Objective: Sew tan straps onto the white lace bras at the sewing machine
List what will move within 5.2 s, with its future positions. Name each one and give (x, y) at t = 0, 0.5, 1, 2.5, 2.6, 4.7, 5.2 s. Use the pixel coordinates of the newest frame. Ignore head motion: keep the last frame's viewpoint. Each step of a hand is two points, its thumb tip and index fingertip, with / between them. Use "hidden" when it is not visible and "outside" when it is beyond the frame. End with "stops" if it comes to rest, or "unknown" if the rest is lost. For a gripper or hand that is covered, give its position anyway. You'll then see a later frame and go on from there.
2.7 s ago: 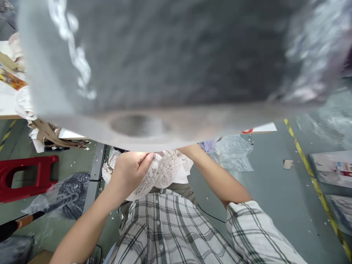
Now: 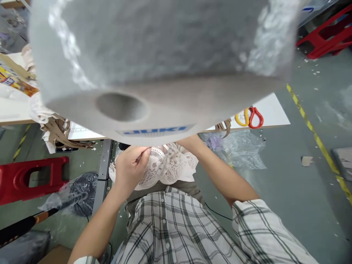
left hand: (147, 150)/(152, 148) (148, 149)/(153, 148) (148, 149)/(152, 146) (141, 152)/(140, 153) (146, 156)/(140, 152) unknown

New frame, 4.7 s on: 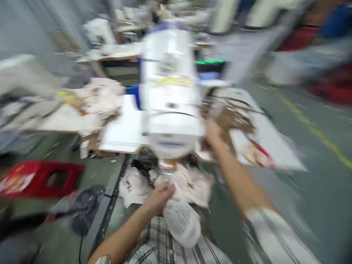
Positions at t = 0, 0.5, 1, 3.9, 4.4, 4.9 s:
white lace bra: hidden hidden (159, 233) (174, 180) (176, 179) (175, 177)

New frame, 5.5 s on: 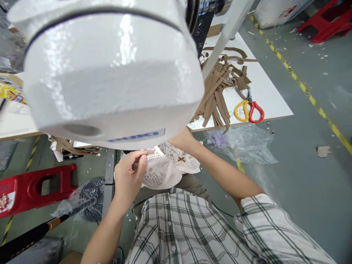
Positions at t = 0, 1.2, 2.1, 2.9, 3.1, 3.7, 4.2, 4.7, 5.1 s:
white lace bra: (158, 167) (165, 163) (169, 162) (158, 165) (159, 164) (158, 163) (179, 178) (188, 184) (181, 197)
tan strap: hidden hidden hidden hidden hidden (165, 137) (172, 160) (162, 192) (161, 167)
left hand: (143, 157)/(147, 154) (164, 164)/(161, 149) (164, 162)/(162, 147) (141, 150)/(146, 153) (139, 150)/(146, 153) (138, 148)/(145, 152) (163, 167)/(174, 171) (148, 203)/(146, 222) (155, 189)/(156, 168)
right hand: (155, 127)/(156, 129) (158, 127)/(159, 128) (159, 127)/(157, 125) (164, 150)/(167, 147) (164, 151)/(167, 146) (161, 153)/(167, 144) (181, 178)/(176, 179) (188, 176)/(189, 181) (183, 178)/(175, 175)

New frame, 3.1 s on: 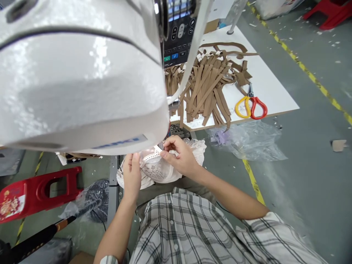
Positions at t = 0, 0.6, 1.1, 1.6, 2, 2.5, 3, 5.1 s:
white lace bra: (156, 166) (155, 164) (176, 180) (185, 185) (179, 199) (213, 198) (135, 177) hidden
white lace bra: (196, 150) (196, 150) (196, 150) (196, 150) (196, 150) (196, 150) (176, 163) hidden
tan strap: hidden (161, 139) (169, 161) (159, 194) (159, 168) (242, 159) hidden hidden
left hand: (136, 152)/(143, 155) (135, 151)/(142, 154) (159, 169)/(171, 172) (144, 205)/(144, 224) (153, 192)/(153, 170) (149, 173)/(152, 164) (133, 176)/(131, 170) unknown
right hand: (161, 153)/(164, 148) (158, 155)/(163, 146) (178, 180)/(174, 180) (185, 177)/(186, 182) (181, 180)/(173, 176) (272, 186)/(280, 148) (198, 158)/(198, 151) unknown

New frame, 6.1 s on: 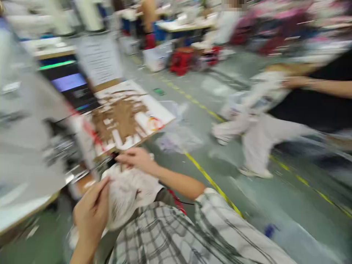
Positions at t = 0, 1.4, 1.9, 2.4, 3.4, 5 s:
white lace bra: (128, 192) (58, 225) (60, 222) (66, 220) (72, 214) (69, 212)
left hand: (109, 188)/(111, 179) (68, 200)/(79, 192) (69, 198)/(79, 191) (70, 198)/(80, 191) (67, 204)/(75, 196) (69, 198)/(75, 191)

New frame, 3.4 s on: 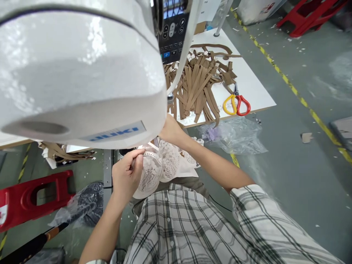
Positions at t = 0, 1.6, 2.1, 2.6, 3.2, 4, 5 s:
left hand: (139, 156)/(143, 151) (140, 151)/(143, 146) (140, 151)/(143, 146) (140, 151)/(144, 149) (138, 152)/(142, 148) (142, 160)/(136, 156) unknown

